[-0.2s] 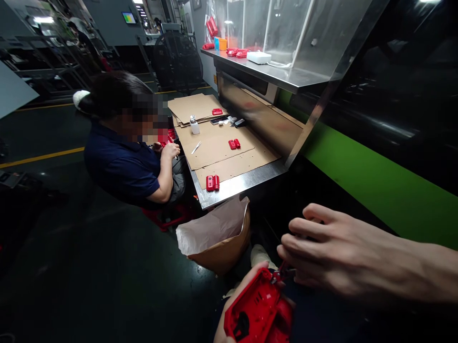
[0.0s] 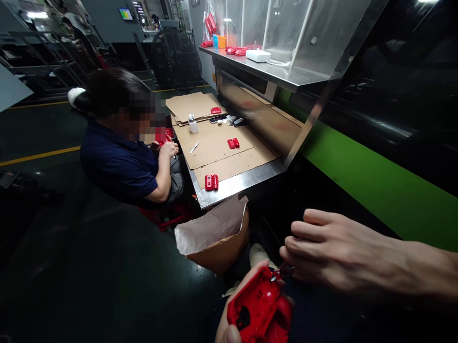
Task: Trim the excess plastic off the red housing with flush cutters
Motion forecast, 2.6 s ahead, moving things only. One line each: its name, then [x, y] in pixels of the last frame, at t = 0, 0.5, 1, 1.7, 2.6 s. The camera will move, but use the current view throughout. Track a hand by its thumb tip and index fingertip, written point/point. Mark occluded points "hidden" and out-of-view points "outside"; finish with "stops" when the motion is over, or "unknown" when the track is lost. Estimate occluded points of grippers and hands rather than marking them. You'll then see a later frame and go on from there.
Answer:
red plastic housing: [259, 308] [254, 300] [259, 295] stops
cream-handled flush cutters: [286, 272] [293, 258] [284, 264] [277, 260] [284, 260]
left hand: [247, 274]/[264, 269] [243, 294]/[259, 262] [260, 278]/[257, 254] [236, 306]/[253, 249] [247, 313]/[256, 250]
right hand: [287, 258]/[293, 261] [295, 268]/[285, 245] [286, 265]/[278, 242] [285, 254]/[278, 242] [289, 266]/[282, 239]

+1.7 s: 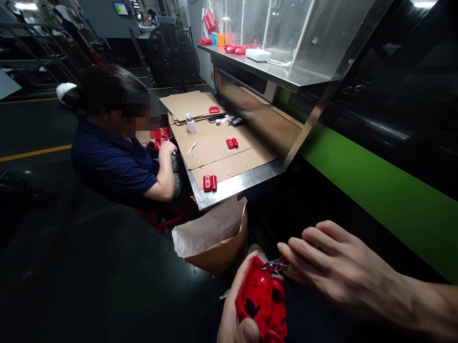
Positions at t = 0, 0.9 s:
left hand: [241, 320]/[255, 255] [254, 330]/[260, 256]
right hand: [289, 261]/[281, 248] [294, 274]/[286, 244]

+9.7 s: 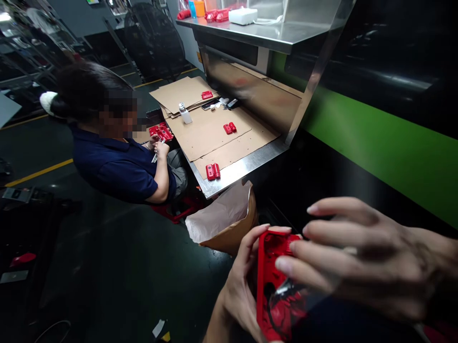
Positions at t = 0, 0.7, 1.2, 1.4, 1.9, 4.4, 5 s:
red plastic housing: [279, 281] [269, 258] [272, 261] [272, 261] [247, 263] [215, 137] [215, 137]
red plastic housing: [213, 171] [213, 171] [213, 171] [213, 171] [213, 171] [245, 186] [243, 256]
cream-handled flush cutters: [293, 288] [311, 289] [314, 294] [318, 296] [351, 188] [277, 174] [259, 254]
left hand: [282, 288]/[268, 229] outside/[254, 220] outside/[258, 219] [299, 320]/[262, 226] [280, 317]/[222, 233] [252, 199]/[230, 178] [246, 264]/[228, 234]
right hand: [321, 277]/[288, 255] [281, 308]/[296, 290] [289, 292]/[296, 286] [299, 269]/[304, 276] [331, 191]/[342, 185] [276, 187]/[269, 176] [260, 270]/[253, 232]

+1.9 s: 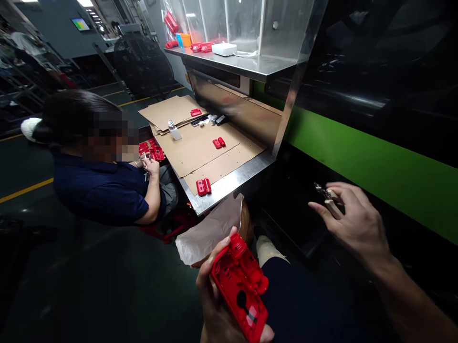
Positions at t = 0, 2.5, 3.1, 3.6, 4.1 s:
red plastic housing: [240, 286] [205, 151] stops
red plastic housing: [203, 187] [234, 202] [233, 280] [234, 296] [238, 289]
cream-handled flush cutters: [330, 200] [263, 190] [249, 276] [250, 292] [252, 283]
left hand: outside/[210, 258] [241, 216]/[220, 195] [237, 288]/[218, 256] [224, 297]/[219, 268] [239, 291]/[223, 259]
right hand: [313, 204]/[323, 197] [263, 204]/[256, 192] [250, 294]/[243, 253] [253, 308]/[243, 265] [256, 290]/[242, 259]

